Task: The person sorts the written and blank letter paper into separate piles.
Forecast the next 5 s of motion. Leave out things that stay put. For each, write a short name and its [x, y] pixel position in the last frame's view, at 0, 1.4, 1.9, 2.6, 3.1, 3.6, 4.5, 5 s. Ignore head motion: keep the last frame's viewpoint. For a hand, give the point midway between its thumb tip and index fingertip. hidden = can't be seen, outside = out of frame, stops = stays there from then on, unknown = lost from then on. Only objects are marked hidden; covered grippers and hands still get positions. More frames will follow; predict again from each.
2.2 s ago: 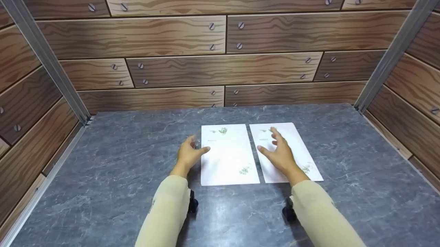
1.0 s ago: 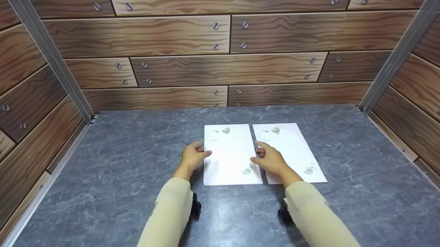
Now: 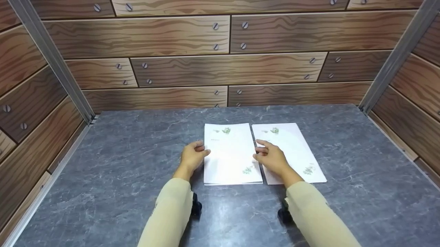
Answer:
written floral letter sheet: [230, 152] [236, 147] [250, 145] [268, 148] [277, 149] [284, 151] stops
left hand: [213, 149] [217, 149] [230, 148] [248, 152] [257, 153] [267, 159] stops
right hand: [261, 150] [268, 149] [281, 148] [300, 149] [308, 150] [315, 151] [318, 153] [317, 153]

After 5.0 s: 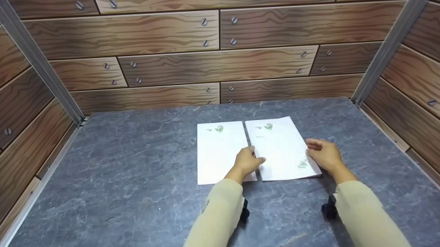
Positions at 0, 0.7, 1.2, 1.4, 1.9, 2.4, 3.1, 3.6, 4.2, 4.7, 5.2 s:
left hand: [264, 155] [265, 154] [263, 149] [260, 144] [248, 132] [223, 128] [204, 136] [204, 145] [206, 147] [206, 147] [205, 151]
right hand: [311, 148] [311, 148] [311, 142] [313, 137] [307, 128] [286, 128] [258, 136] [251, 144] stops

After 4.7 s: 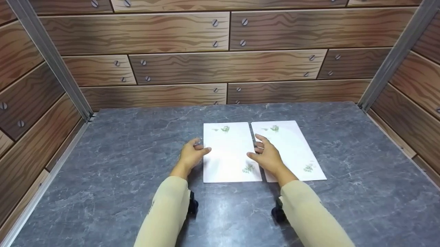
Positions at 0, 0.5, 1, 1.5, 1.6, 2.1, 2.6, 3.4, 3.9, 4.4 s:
blank floral letter sheet: [230, 152] [229, 151] [230, 152] [226, 148] [224, 148] [212, 146] [200, 150] [182, 151] [177, 153] [176, 153]
left hand: [212, 146] [211, 150] [210, 153] [207, 151] [205, 151] [193, 150] [182, 153] [165, 154] [159, 156] [158, 157]
right hand: [257, 146] [258, 148] [260, 150] [256, 149] [255, 148] [243, 148] [232, 151] [216, 152] [210, 153] [207, 155]

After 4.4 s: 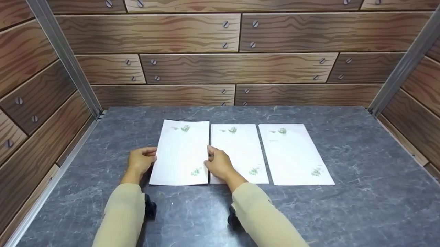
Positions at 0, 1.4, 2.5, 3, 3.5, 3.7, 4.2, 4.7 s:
left hand: [165, 156] [164, 155] [185, 132] [210, 138] [219, 147] stops
right hand: [214, 155] [210, 155] [244, 133] [261, 135] [265, 146] [265, 150] stops

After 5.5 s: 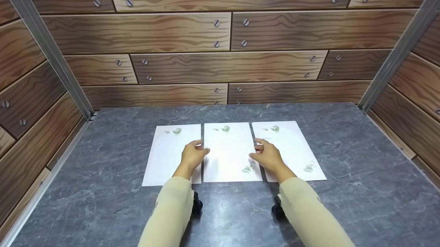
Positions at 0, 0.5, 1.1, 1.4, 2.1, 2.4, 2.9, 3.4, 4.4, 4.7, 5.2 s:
blank floral letter sheet: [230, 152] [230, 152] [230, 151] [230, 150] [226, 146] [219, 144] [206, 141] [195, 143] [176, 151] stops
left hand: [212, 148] [213, 147] [212, 149] [212, 151] [210, 149] [203, 148] [189, 148] [178, 149] [160, 155] [159, 156] [157, 157]
right hand: [258, 149] [258, 148] [260, 147] [260, 148] [255, 147] [250, 146] [239, 147] [228, 151] [209, 159] stops

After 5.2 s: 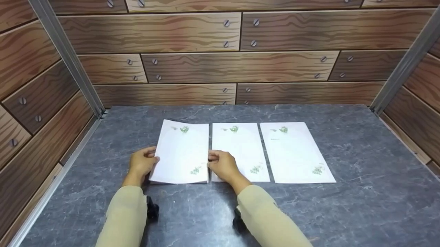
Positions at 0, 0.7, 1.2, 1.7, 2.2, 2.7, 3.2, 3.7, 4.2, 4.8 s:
left hand: [165, 156] [165, 155] [167, 152] [181, 138] [203, 139] [216, 143] [220, 145] stops
right hand: [216, 160] [216, 158] [220, 154] [233, 138] [251, 136] [261, 142] [264, 146] stops

